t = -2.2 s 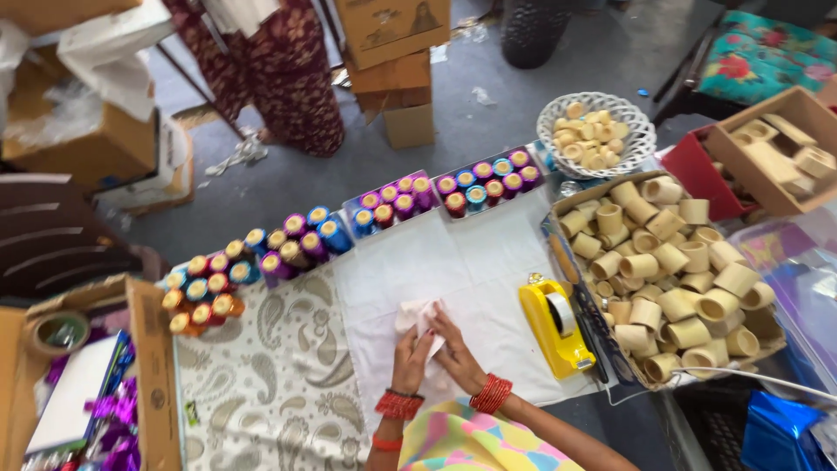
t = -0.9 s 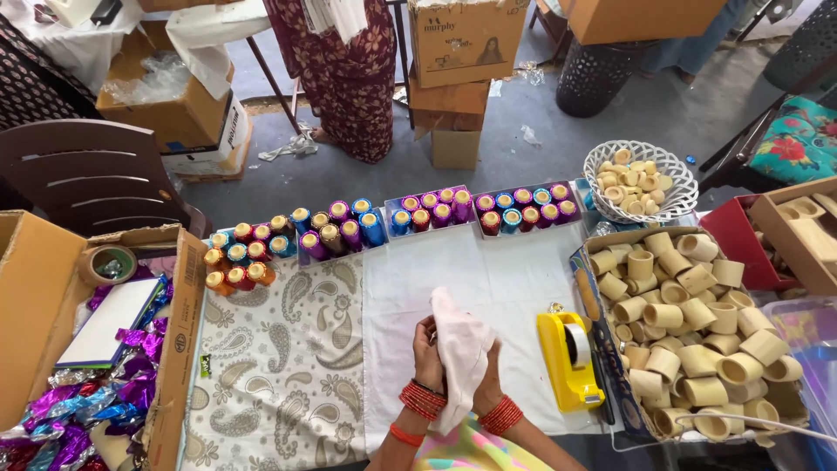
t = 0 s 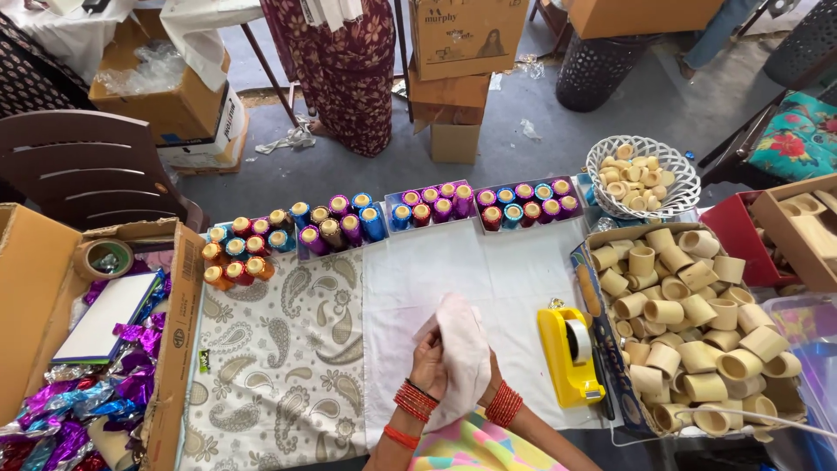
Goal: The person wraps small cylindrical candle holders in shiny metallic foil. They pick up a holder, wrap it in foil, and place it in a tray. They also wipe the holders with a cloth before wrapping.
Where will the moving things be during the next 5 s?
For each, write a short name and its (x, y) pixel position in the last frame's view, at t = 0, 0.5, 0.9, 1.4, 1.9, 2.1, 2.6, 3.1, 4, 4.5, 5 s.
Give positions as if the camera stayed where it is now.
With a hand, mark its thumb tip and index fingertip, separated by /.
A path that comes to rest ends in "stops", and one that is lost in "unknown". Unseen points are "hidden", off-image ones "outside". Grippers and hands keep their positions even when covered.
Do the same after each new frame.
pale pink wiping cloth: (462, 351) (470, 351) (477, 344) (461, 343) (468, 343) (475, 339) (468, 350) (482, 344) (480, 349) (461, 353) (482, 343)
right hand: (447, 334)/(443, 311) (461, 336)/(464, 308) (462, 321)/(453, 304) (445, 341)/(447, 314) (448, 341)/(458, 313) (453, 329)/(454, 304) (448, 328)/(465, 295) (457, 335)/(462, 299) (454, 333)/(465, 295) (449, 340)/(462, 306) (461, 332)/(457, 311)

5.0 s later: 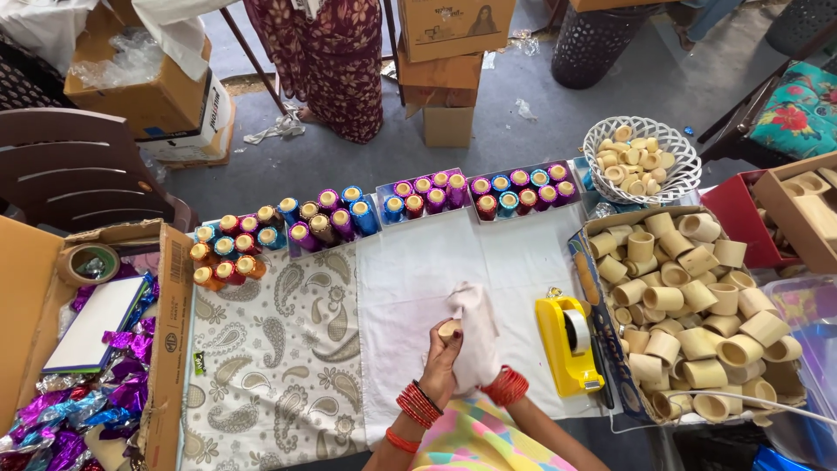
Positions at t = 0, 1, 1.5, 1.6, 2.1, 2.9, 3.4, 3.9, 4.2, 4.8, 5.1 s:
pale pink wiping cloth: (476, 335) (478, 321) (459, 349) (479, 329) (463, 344) (484, 310) (472, 316) (452, 330) (474, 305) (466, 311) (456, 325)
right hand: (454, 325)/(450, 303) (447, 335)/(444, 321) (444, 332)/(454, 299) (446, 323)/(449, 295) (445, 326)/(450, 294) (438, 340)/(452, 300) (455, 329)/(457, 306) (436, 342)/(445, 305) (457, 326)/(456, 300) (453, 328)/(454, 307) (440, 324)/(448, 287)

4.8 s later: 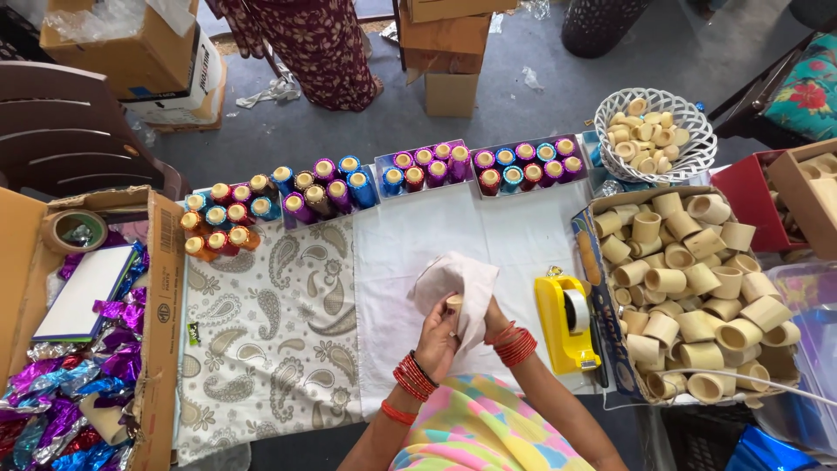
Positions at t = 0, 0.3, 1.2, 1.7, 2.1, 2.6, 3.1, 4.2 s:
pale pink wiping cloth: (467, 288) (457, 303) (472, 293) (453, 293) (462, 292) (460, 303) (474, 294) (470, 346)
cylindrical wooden candle holder: (455, 304) (437, 304) (457, 301) (449, 297) (443, 295) (456, 299) (462, 306) (468, 310)
left hand: (455, 309)/(459, 291) (450, 313)/(449, 291) (456, 303)/(463, 289) (443, 311)/(446, 298) (451, 306)/(447, 284) (456, 305)/(462, 291) (461, 311)/(468, 292) (470, 322)/(467, 288)
right hand: (453, 304)/(455, 283) (441, 301)/(450, 264) (470, 289)/(457, 286) (462, 293)/(453, 275) (453, 307)/(458, 285) (471, 285)/(450, 289) (476, 285)/(461, 282) (478, 316)/(460, 313)

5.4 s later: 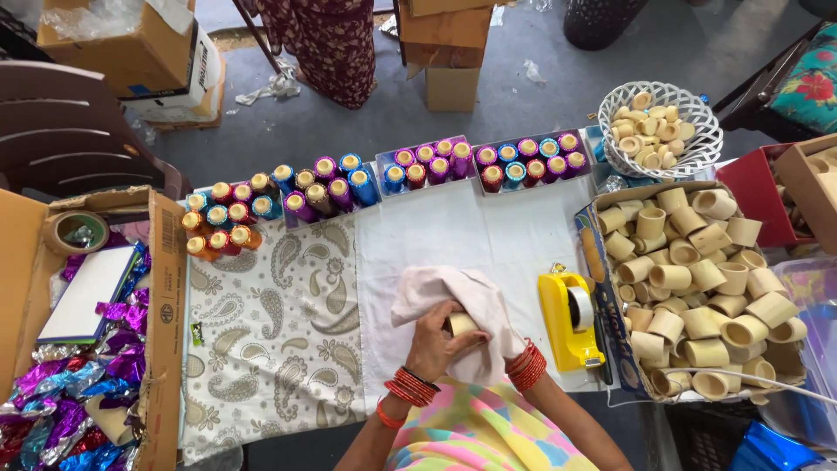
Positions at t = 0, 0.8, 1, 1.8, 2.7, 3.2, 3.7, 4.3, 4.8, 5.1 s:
pale pink wiping cloth: (471, 306) (477, 314) (470, 327) (487, 295) (459, 309) (484, 300) (468, 307) (462, 316) (418, 276) (417, 296)
cylindrical wooden candle holder: (462, 324) (444, 300) (444, 304) (485, 262) (474, 266) (454, 284) (411, 300) (408, 319) (410, 318) (397, 325)
left hand: (482, 331)/(463, 310) (459, 305)/(434, 292) (457, 303)/(435, 293) (465, 359)/(470, 362) (344, 299)/(346, 290) (468, 297)/(445, 273) (438, 310)/(403, 281) (410, 317)/(400, 307) (402, 312)/(404, 299) (392, 318)/(402, 309)
right hand: (457, 303)/(448, 269) (451, 286)/(460, 248) (455, 282)/(463, 244) (475, 297)/(485, 265) (462, 284)/(477, 240) (482, 288)/(472, 268) (493, 282)/(503, 266) (485, 316)/(477, 279) (446, 320)/(448, 303) (409, 367)/(438, 323)

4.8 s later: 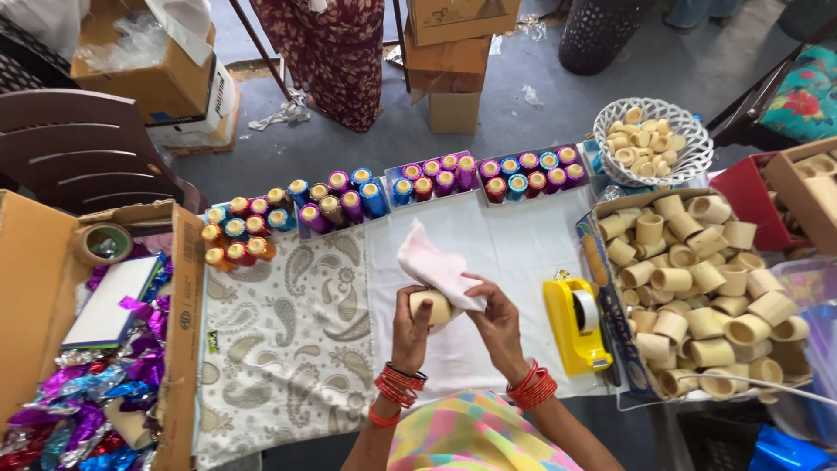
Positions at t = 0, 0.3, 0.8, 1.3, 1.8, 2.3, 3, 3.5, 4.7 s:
pale pink wiping cloth: (438, 267) (438, 283) (455, 294) (499, 350) (496, 346) (500, 325) (492, 347) (490, 350) (483, 349)
cylindrical wooden candle holder: (430, 307) (418, 313) (441, 318) (488, 301) (491, 296) (495, 291) (484, 295) (487, 297) (479, 292)
left hand: (423, 300)/(424, 290) (414, 305)/(422, 299) (437, 301)/(444, 306) (495, 297)/(478, 284) (498, 311)/(480, 278) (502, 297)/(485, 272) (488, 290)/(477, 281) (496, 301)/(476, 280) (471, 274)/(470, 275)
right hand: (464, 310)/(466, 293) (430, 350)/(458, 308) (459, 344)/(462, 317) (503, 322)/(499, 303) (499, 306)/(488, 295) (499, 307)/(495, 297) (493, 314)/(491, 300) (497, 308)/(489, 301) (488, 313)/(487, 295)

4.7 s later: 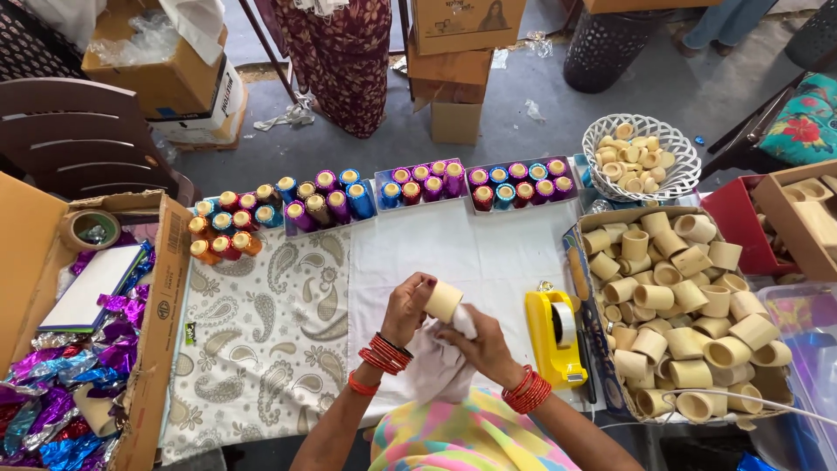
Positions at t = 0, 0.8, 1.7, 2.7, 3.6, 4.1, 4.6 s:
pale pink wiping cloth: (442, 358) (454, 301) (458, 349) (462, 345) (468, 327) (460, 332) (461, 338)
cylindrical wooden candle holder: (442, 301) (434, 306) (448, 296) (439, 289) (446, 313) (442, 329) (450, 296)
left hand: (433, 281)/(436, 284) (417, 284)/(436, 310) (446, 292)/(436, 278) (426, 281)/(433, 277) (454, 326)/(441, 300) (439, 306)/(437, 322) (456, 299)/(443, 294)
right hand: (450, 323)/(451, 305) (463, 329)/(452, 309) (474, 320)/(459, 308) (481, 309)/(466, 308) (469, 335)/(484, 310) (456, 350)/(468, 328) (462, 325)/(475, 308)

